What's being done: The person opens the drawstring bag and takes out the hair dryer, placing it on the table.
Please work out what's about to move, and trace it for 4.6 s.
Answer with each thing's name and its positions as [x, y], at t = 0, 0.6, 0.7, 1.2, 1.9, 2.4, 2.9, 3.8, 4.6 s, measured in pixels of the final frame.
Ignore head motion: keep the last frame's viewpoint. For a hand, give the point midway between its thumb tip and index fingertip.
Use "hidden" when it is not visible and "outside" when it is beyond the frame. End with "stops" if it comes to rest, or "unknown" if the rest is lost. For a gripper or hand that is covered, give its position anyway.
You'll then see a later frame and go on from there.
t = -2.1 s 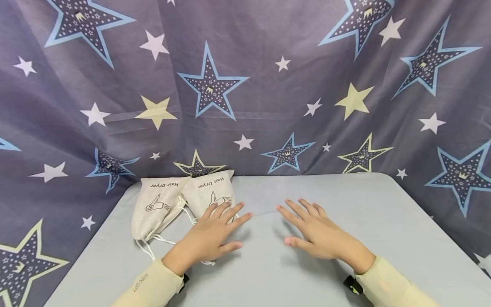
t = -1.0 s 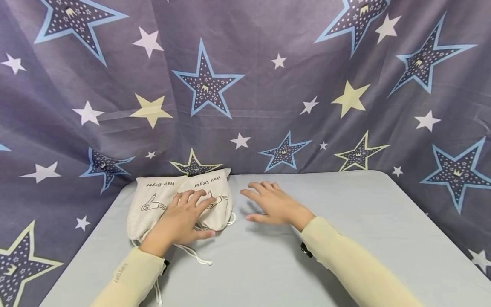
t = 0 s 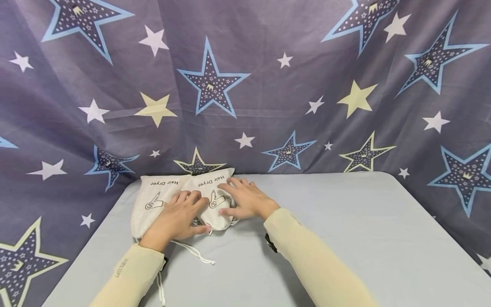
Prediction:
cream drawstring hair dryer bag: [213, 197] [214, 196] [214, 195] [214, 195] [223, 197] [226, 198] [229, 198] [245, 198] [247, 199]
left hand: [203, 215] [205, 215] [205, 215] [210, 215] [212, 212] [209, 207] [208, 201] [224, 205] [234, 209]
right hand: [213, 198] [210, 200] [210, 201] [214, 203] [225, 204] [229, 202] [235, 203] [254, 204] [255, 204]

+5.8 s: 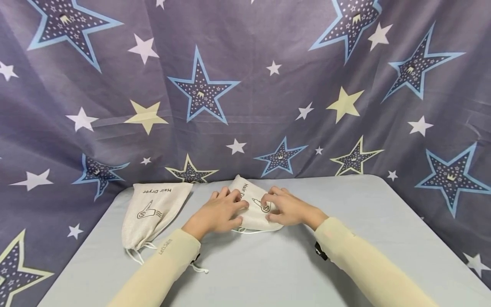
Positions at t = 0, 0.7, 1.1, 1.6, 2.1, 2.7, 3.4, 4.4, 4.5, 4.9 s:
cream drawstring hair dryer bag: [253, 204] [254, 204] [262, 204] [268, 203] [269, 201] [269, 202] [260, 194] [256, 189] [256, 188] [253, 185]
left hand: [239, 212] [239, 213] [247, 213] [254, 206] [255, 204] [252, 204] [268, 218] [270, 209] [269, 206] [260, 198]
right hand: [259, 211] [261, 213] [269, 214] [274, 213] [273, 211] [270, 212] [279, 219] [274, 206] [273, 204] [270, 198]

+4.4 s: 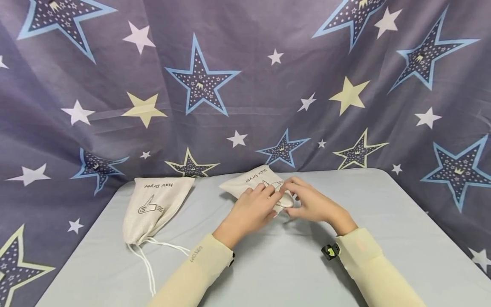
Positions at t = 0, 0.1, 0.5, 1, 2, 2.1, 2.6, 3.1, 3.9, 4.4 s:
left hand: [271, 204] [271, 201] [262, 193] [259, 190] [259, 190] [258, 190] [264, 191] stops
right hand: [276, 202] [275, 200] [272, 193] [274, 190] [274, 189] [275, 188] [280, 185] [275, 188] [272, 188] [277, 190]

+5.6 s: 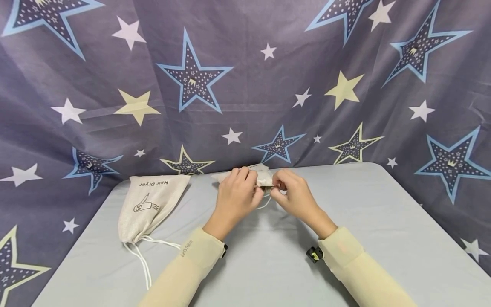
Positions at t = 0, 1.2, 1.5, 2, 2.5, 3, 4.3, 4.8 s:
cream drawstring hair dryer bag: [257, 175] [259, 176] [259, 176] [258, 177] [255, 177] [252, 181] [256, 185] [256, 184]
left hand: [247, 183] [245, 182] [247, 183] [243, 189] [244, 189] [245, 200] [240, 204] [236, 199]
right hand: [270, 186] [269, 184] [266, 184] [271, 184] [272, 186] [274, 194] [280, 189] [284, 187]

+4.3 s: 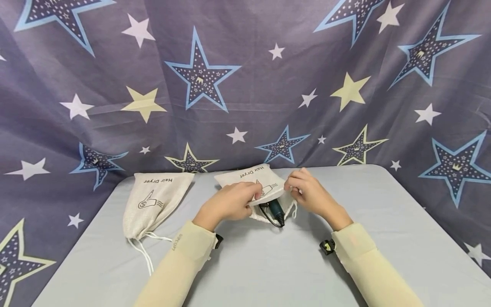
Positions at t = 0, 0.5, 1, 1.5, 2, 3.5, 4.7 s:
cream drawstring hair dryer bag: [261, 184] [261, 183] [263, 183] [266, 185] [271, 191] [268, 194] [265, 193]
dark teal hair dryer with black cord: [275, 210] [275, 210] [275, 210] [275, 210] [275, 210] [291, 220] hidden
left hand: [245, 203] [241, 198] [245, 201] [247, 200] [245, 200] [230, 190] [230, 198]
right hand: [285, 188] [289, 186] [290, 190] [294, 186] [300, 182] [289, 214] [277, 207]

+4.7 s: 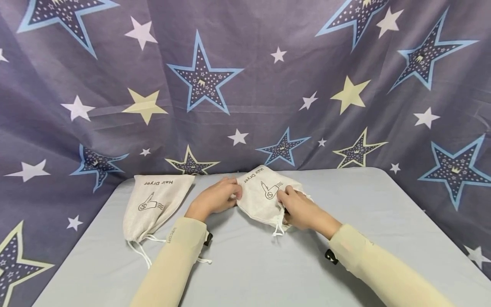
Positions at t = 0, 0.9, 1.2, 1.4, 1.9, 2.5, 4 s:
dark teal hair dryer with black cord: hidden hidden [295, 207] [301, 207] [305, 211] [303, 210] [316, 216]
left hand: [231, 200] [229, 202] [227, 201] [226, 200] [230, 205] [250, 207] [257, 212]
right hand: [278, 209] [280, 208] [289, 209] [297, 211] [299, 213] [297, 211] [306, 216]

